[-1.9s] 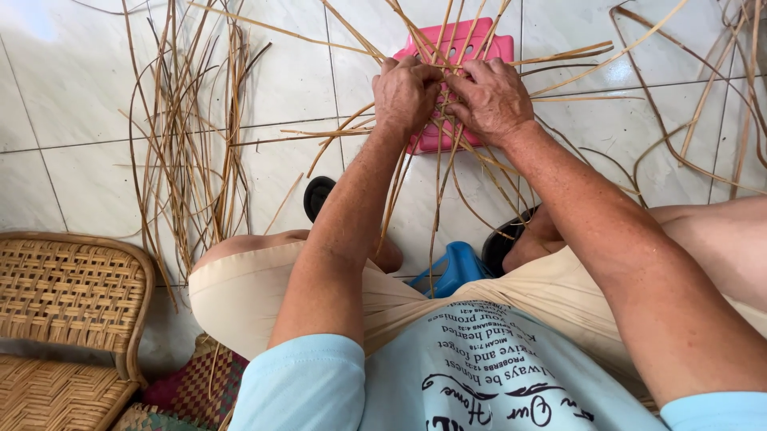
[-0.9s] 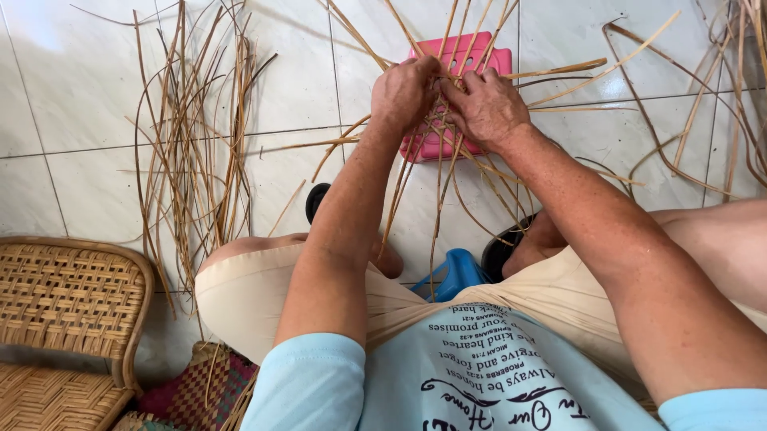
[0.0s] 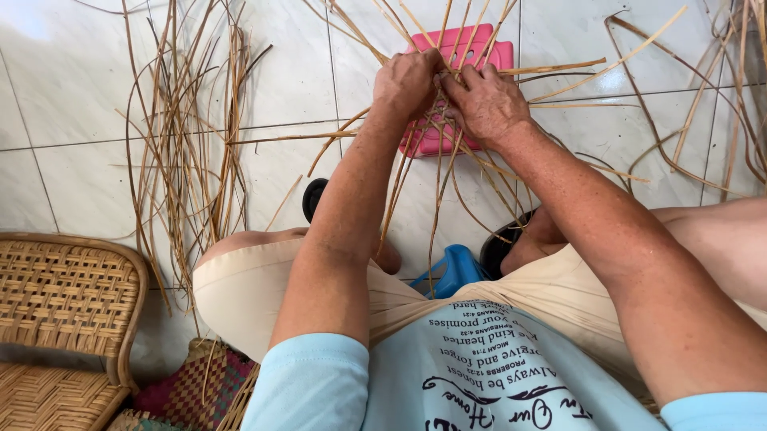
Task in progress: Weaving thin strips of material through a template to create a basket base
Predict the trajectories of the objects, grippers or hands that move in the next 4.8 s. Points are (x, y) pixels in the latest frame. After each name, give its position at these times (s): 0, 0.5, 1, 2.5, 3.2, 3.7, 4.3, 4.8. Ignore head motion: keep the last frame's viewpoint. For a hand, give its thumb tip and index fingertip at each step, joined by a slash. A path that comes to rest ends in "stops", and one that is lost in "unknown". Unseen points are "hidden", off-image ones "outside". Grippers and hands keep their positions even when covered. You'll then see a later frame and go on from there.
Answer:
left hand: (437, 71)/(436, 69) (420, 74)/(412, 78) (438, 69)/(434, 57) (434, 71)/(440, 66) (436, 65)/(431, 60) (435, 82)/(423, 88) (427, 63)/(420, 63) (410, 60)/(409, 53)
right hand: (445, 111)/(444, 73) (446, 112)/(444, 77) (445, 111)/(444, 77) (445, 114)/(450, 72) (444, 109)/(449, 58) (445, 115)/(447, 59) (443, 116)/(446, 62) (442, 116)/(445, 66)

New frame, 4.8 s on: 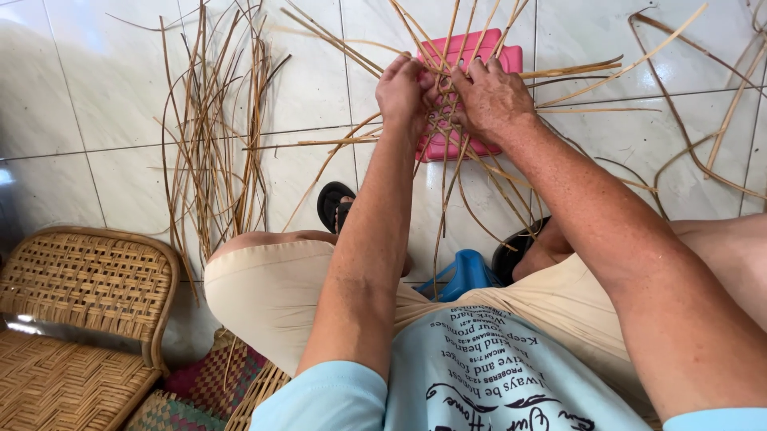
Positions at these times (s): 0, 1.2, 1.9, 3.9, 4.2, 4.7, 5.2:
left hand: (417, 64)/(417, 57) (438, 27)/(449, 17) (421, 38)/(420, 35) unknown

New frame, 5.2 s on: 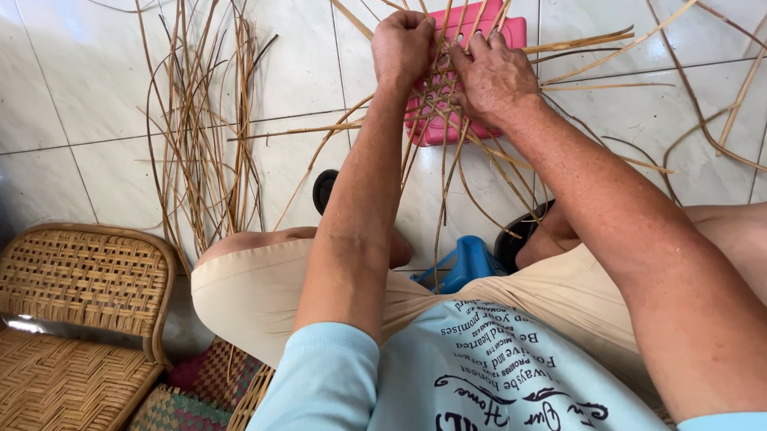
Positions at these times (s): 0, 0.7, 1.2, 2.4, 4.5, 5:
left hand: (429, 20)/(431, 30) (439, 32)/(448, 21) (451, 56)/(444, 21) (435, 48)/(422, 52) unknown

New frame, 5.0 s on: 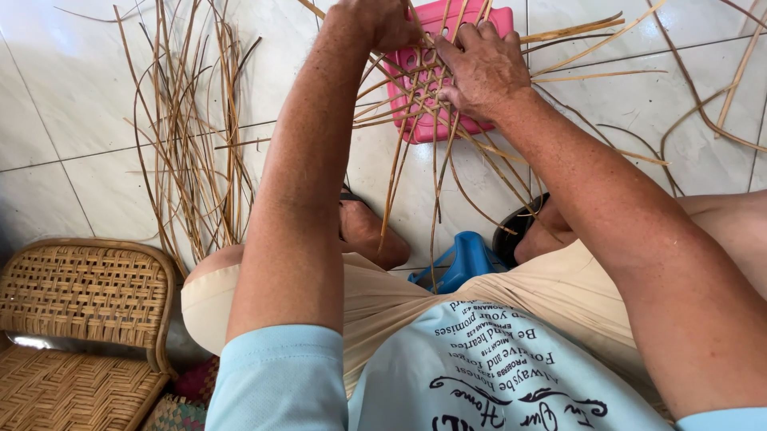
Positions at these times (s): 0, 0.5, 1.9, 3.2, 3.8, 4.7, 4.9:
left hand: (422, 35)/(398, 35) (416, 38)/(401, 32) (428, 69)/(424, 48) (430, 65)/(425, 51) (426, 67)/(424, 57) (428, 62)/(424, 37) (429, 56)/(429, 37)
right hand: (439, 97)/(438, 37) (438, 99)/(439, 43) (439, 101)/(446, 45) (444, 100)/(446, 55) (442, 101)/(455, 47) (442, 101)/(445, 47) (443, 101)/(442, 45)

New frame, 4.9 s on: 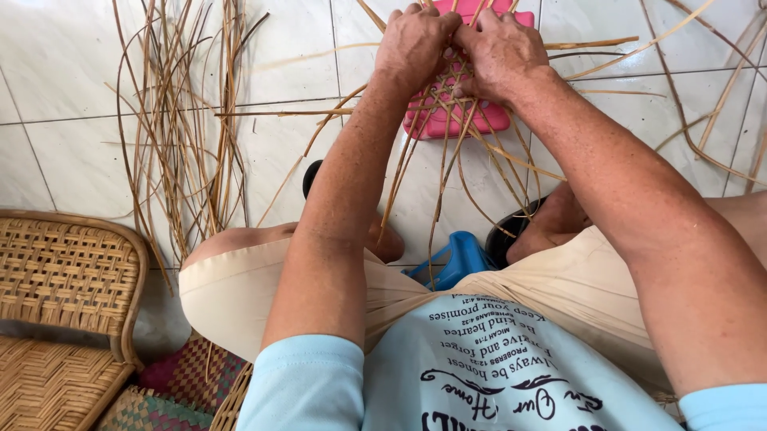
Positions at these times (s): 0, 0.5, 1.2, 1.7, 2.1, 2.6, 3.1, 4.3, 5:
left hand: (445, 49)/(447, 31) (445, 66)/(434, 36) (431, 25)/(430, 18) (454, 64)/(435, 53) (453, 51)/(450, 49) (451, 54)/(449, 45) (461, 55)/(454, 44) (442, 49)/(445, 33) (448, 48)/(447, 31)
right hand: (455, 96)/(460, 40) (453, 94)/(452, 39) (454, 97)/(456, 45) (455, 97)/(458, 53) (458, 93)/(468, 48) (455, 96)/(475, 48) (456, 94)/(476, 48) (460, 79)/(453, 46) (464, 79)/(460, 42)

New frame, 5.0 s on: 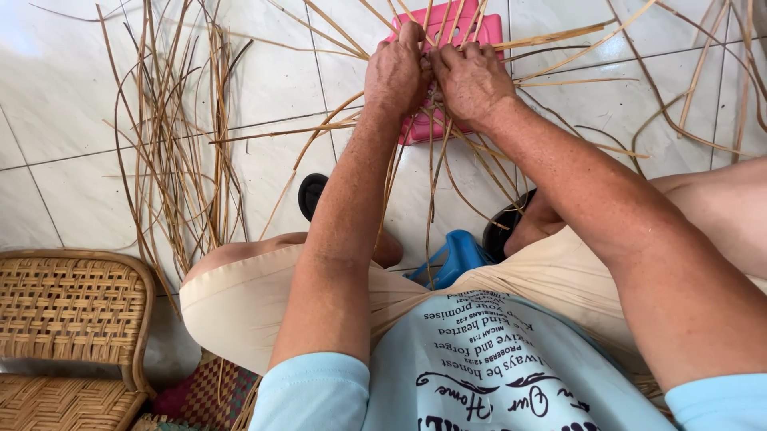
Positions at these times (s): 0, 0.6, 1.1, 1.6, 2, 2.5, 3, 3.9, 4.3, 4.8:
left hand: (423, 58)/(419, 42) (424, 58)/(431, 53) (423, 61)/(431, 55) (425, 69)/(432, 53) (425, 49)/(432, 42) (421, 37)/(428, 26) outside outside/(424, 3) (449, 11)/(461, 13) (445, 18)/(444, 13)
right hand: (441, 85)/(433, 51) (429, 107)/(428, 57) (431, 103)/(428, 57) (432, 103)/(427, 55) (441, 93)/(427, 49) (423, 113)/(426, 68) (420, 116)/(421, 52) stops

